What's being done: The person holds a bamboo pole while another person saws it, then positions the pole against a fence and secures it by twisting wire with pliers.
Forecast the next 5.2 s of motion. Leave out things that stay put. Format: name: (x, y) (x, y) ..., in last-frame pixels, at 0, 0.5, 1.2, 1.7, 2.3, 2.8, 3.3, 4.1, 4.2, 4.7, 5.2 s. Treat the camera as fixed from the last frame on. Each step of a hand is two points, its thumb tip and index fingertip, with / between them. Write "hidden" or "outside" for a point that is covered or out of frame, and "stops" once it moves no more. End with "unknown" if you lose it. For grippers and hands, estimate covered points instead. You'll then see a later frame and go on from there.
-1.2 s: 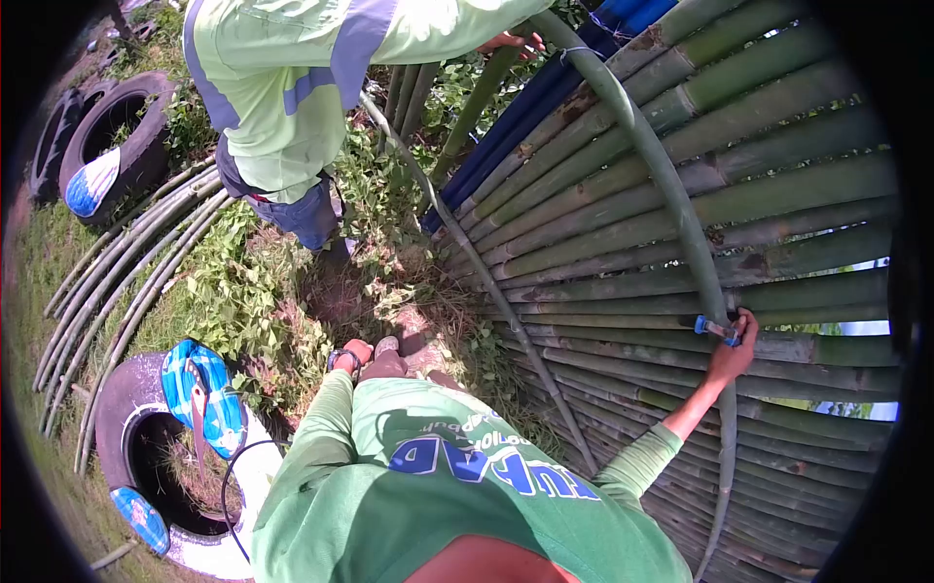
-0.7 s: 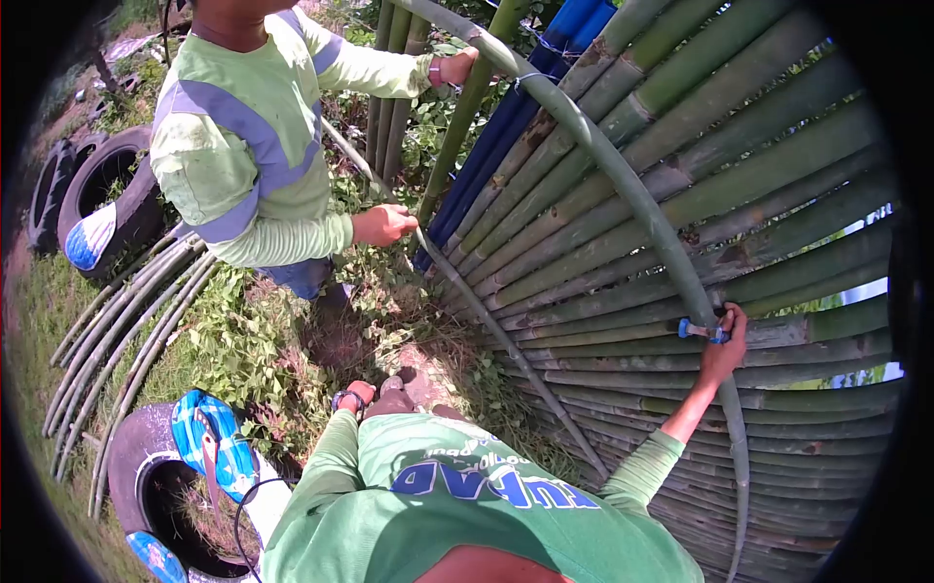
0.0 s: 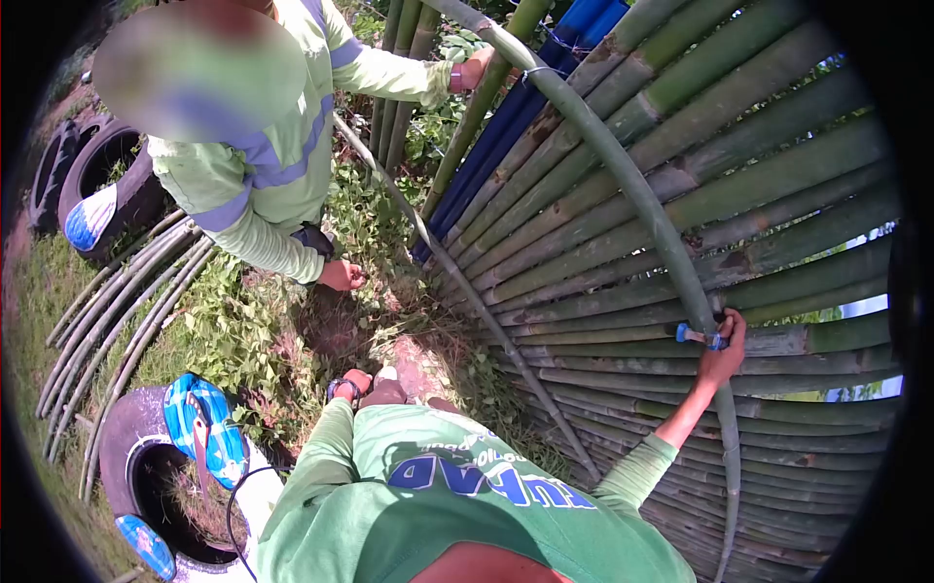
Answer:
blue-handled pliers: (699, 337) (698, 339) (694, 337) (692, 331) (690, 326) (691, 332) (687, 327) (685, 323) (683, 324) (677, 327) (669, 330)
light green bamboo pole: (493, 79) (493, 79) (493, 79) (538, 24) (537, 36) (507, 68) (535, 19) stops
left hand: (372, 374)/(369, 376) (375, 372)/(371, 375) outside outside outside outside (409, 352)/(402, 355) (359, 348)/(351, 350) (370, 364)/(364, 369) (374, 389)/(371, 391) (399, 447)/(395, 445)
right hand: (731, 315)/(729, 309) (731, 316)/(729, 310) (736, 320)/(735, 312) (735, 313)/(734, 308) (733, 309)/(734, 305) (729, 310)/(731, 304) (731, 312)/(732, 306) (729, 315)/(730, 308) (729, 314)/(730, 308) (722, 316)/(726, 307) (710, 317)/(716, 307)

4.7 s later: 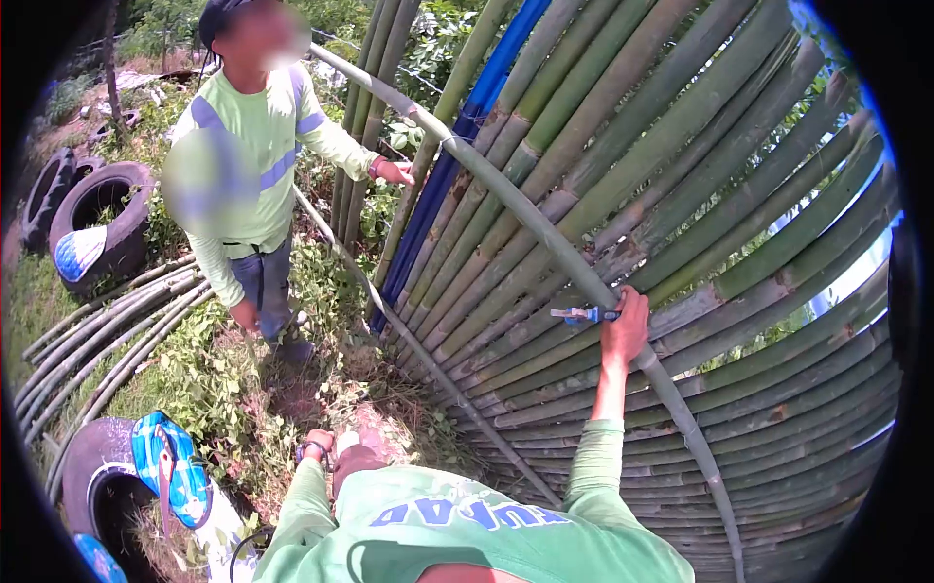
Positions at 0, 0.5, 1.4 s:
blue-handled pliers: (584, 315) (578, 320) (536, 372)
left hand: (333, 434)/(330, 437) (357, 486)/(354, 487) (361, 485)/(348, 474)
right hand: (623, 296)/(625, 287) (612, 299)/(616, 289) (574, 332)/(575, 327)

